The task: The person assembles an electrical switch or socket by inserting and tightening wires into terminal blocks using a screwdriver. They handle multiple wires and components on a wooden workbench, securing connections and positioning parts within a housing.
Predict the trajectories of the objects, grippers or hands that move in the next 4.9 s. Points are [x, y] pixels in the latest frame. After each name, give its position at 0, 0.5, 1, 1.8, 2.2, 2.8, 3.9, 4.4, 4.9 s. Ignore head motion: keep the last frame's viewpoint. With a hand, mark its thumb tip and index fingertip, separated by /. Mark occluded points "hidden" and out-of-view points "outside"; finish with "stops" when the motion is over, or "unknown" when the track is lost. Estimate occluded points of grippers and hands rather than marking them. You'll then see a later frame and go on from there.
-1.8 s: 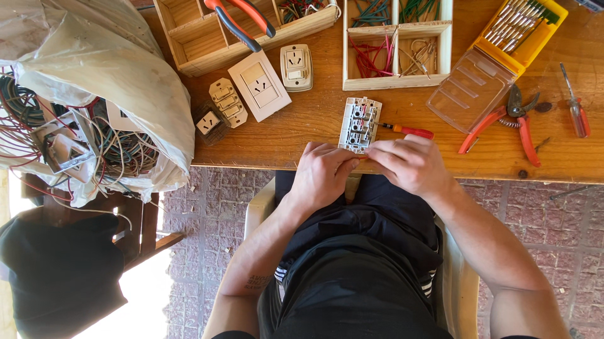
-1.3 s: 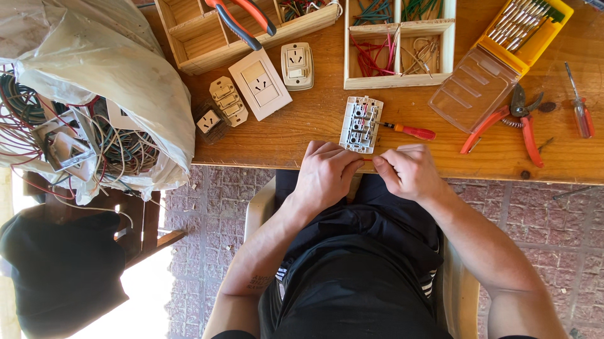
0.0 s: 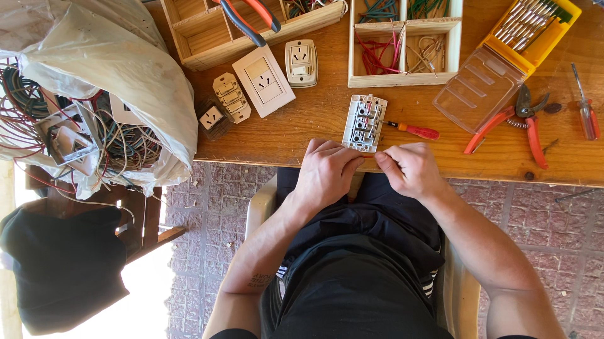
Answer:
short red wire: [369, 155] [364, 153] [369, 149] [372, 131] [375, 134] [366, 138] [371, 148] [373, 151] [367, 153]
left hand: [360, 159]/[358, 158] [357, 159]/[355, 159] [361, 152]/[365, 144] [361, 133]/[360, 133] [355, 134]/[360, 136] [364, 146]/[361, 150] [368, 152]/[366, 153] stops
right hand: [377, 156]/[386, 169] [371, 153]/[369, 150] [371, 150]/[371, 148] [372, 148]/[382, 129] [370, 146]/[380, 128] [383, 141]/[388, 127] [371, 153]/[372, 149] [376, 149]/[376, 156] [370, 155]/[370, 149]

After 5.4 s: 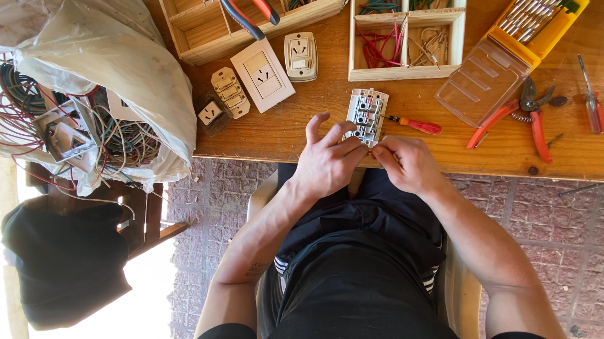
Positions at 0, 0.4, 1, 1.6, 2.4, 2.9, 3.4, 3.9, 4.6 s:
short red wire: [370, 149] [371, 150] [372, 151] [387, 193] [373, 135] [372, 140] [391, 139] [388, 141] [381, 143]
left hand: [368, 148]/[364, 151] [363, 144]/[359, 147] [367, 150]/[363, 153] [378, 174]/[388, 182] [363, 144]/[364, 137] [364, 149]/[361, 146] [369, 146]/[367, 136] [368, 136]/[363, 113] [368, 138]/[362, 116]
right hand: [373, 149]/[378, 158] [386, 136]/[391, 161] [369, 152]/[377, 168] [373, 165]/[361, 171] [380, 130]/[378, 127] [383, 133]/[380, 131] [379, 138]/[380, 132] [376, 131]/[374, 127] [373, 131]/[370, 130]

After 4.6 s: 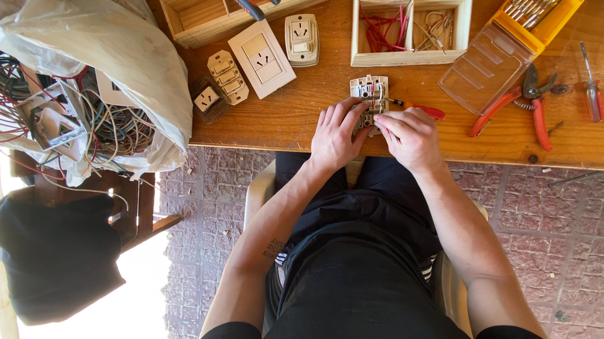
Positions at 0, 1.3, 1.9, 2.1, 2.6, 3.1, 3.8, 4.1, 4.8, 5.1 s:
red screwdriver with orange collar: [417, 108] [423, 108] [417, 122] [415, 121] [412, 119] [409, 120] [414, 114] stops
right hand: [377, 119]/[375, 118] [420, 114]/[421, 102] [408, 128]/[407, 119] [406, 128]/[406, 119] [404, 127]/[403, 122] [400, 125]/[401, 126] [399, 127]/[401, 119] [403, 130]/[405, 113] [398, 125]/[400, 122] [399, 130]/[402, 116]

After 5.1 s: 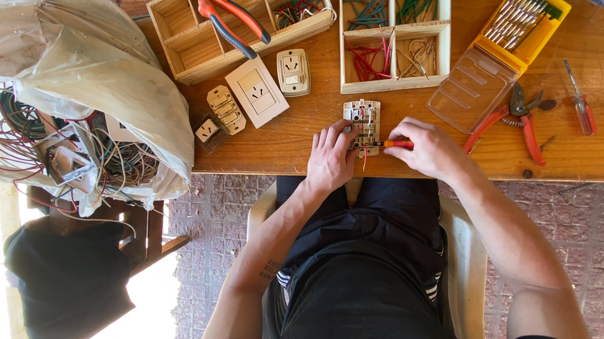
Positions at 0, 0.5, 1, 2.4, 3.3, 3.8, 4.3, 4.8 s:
short red wire: [364, 159] [364, 159] [364, 159] [364, 159] [364, 159] [364, 159] [364, 159] [347, 158]
left hand: [360, 149]/[357, 129] [360, 149]/[357, 129] [360, 149]/[357, 129] [359, 148]/[357, 129] [359, 148]/[358, 130] [359, 148]/[357, 129] [359, 148]/[357, 130] [348, 151]/[345, 131]
right hand: [389, 152]/[391, 138] [390, 152]/[391, 140] [391, 154]/[392, 139] [385, 153]/[387, 139] [383, 145]/[385, 143] [382, 145]/[385, 144] [381, 144]/[385, 147] [398, 138]/[396, 143]

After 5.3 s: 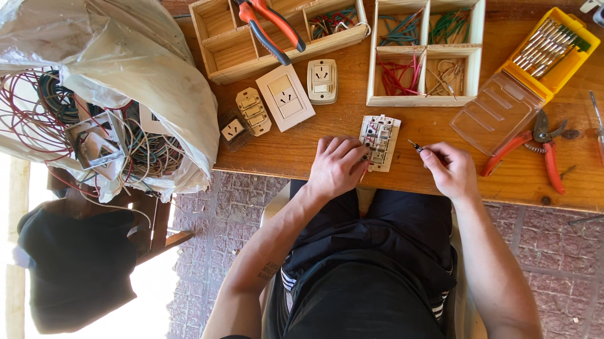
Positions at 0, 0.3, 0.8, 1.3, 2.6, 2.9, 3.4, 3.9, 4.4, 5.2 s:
white switch module with exposed terminals: [378, 143] [350, 135] [351, 115] [358, 94] [360, 80] stops
short red wire: [355, 166] [345, 164] [350, 140] [360, 117] [359, 102] stops
red screwdriver with orange collar: [425, 153] [425, 154] [427, 155] [425, 154] [425, 151] [426, 154] [430, 150] [446, 124] [466, 118] [478, 16]
white socket plate with black back frame: [285, 97] [285, 97] [285, 97] [285, 97] [287, 106] [309, 147] [376, 152] [400, 154] [389, 148] [394, 145]
left hand: [367, 159]/[368, 149] [347, 154]/[343, 144] [349, 131]/[346, 124] [357, 108]/[355, 99] [318, 137]/[290, 105] [313, 169]/[312, 148] [345, 148]/[350, 145] [400, 174]/[384, 147] [393, 156]/[376, 128] [388, 143]/[383, 137]
right hand: [425, 152]/[421, 153] [424, 151]/[421, 153] [424, 151]/[423, 152] [423, 151]/[423, 152] [423, 149]/[423, 150] [424, 150]/[425, 149] [412, 152]/[424, 151] [425, 129]/[438, 132] [446, 111]/[456, 111] [492, 6]/[465, 7]

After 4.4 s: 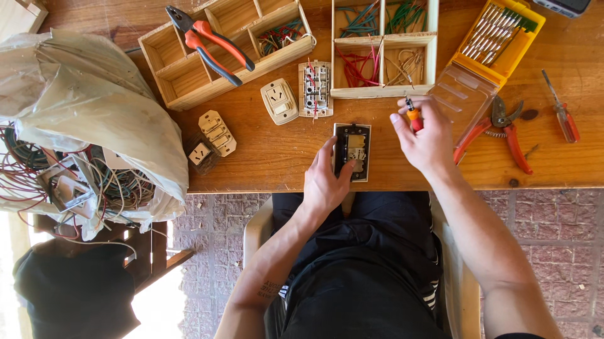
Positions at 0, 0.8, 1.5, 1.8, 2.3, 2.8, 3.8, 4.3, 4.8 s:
red screwdriver with orange collar: [414, 118] [415, 15] [430, 13] [456, 47] [384, 142] [375, 152] [372, 159] [402, 156] [385, 155]
white socket plate with black back frame: [352, 153] [358, 143] [357, 141] [356, 147] [351, 152] stops
short green wire: hidden hidden [420, 6] [433, 38] [371, 137] [363, 150] [360, 155] hidden hidden
left hand: [353, 162]/[334, 136] [345, 151]/[341, 144] [342, 148]/[341, 145] [343, 156]/[343, 146] [349, 168]/[342, 146] [350, 172]/[341, 148] [349, 172]/[344, 150] [348, 161]/[350, 146] [356, 161]/[356, 150]
right hand: [395, 113]/[405, 112] [426, 4]/[401, 7] [443, 3]/outside [416, 52]/[419, 37] [362, 140]/[362, 133] [358, 149]/[356, 143] [358, 158]/[358, 152] [398, 160]/[393, 148] [385, 160]/[380, 150]

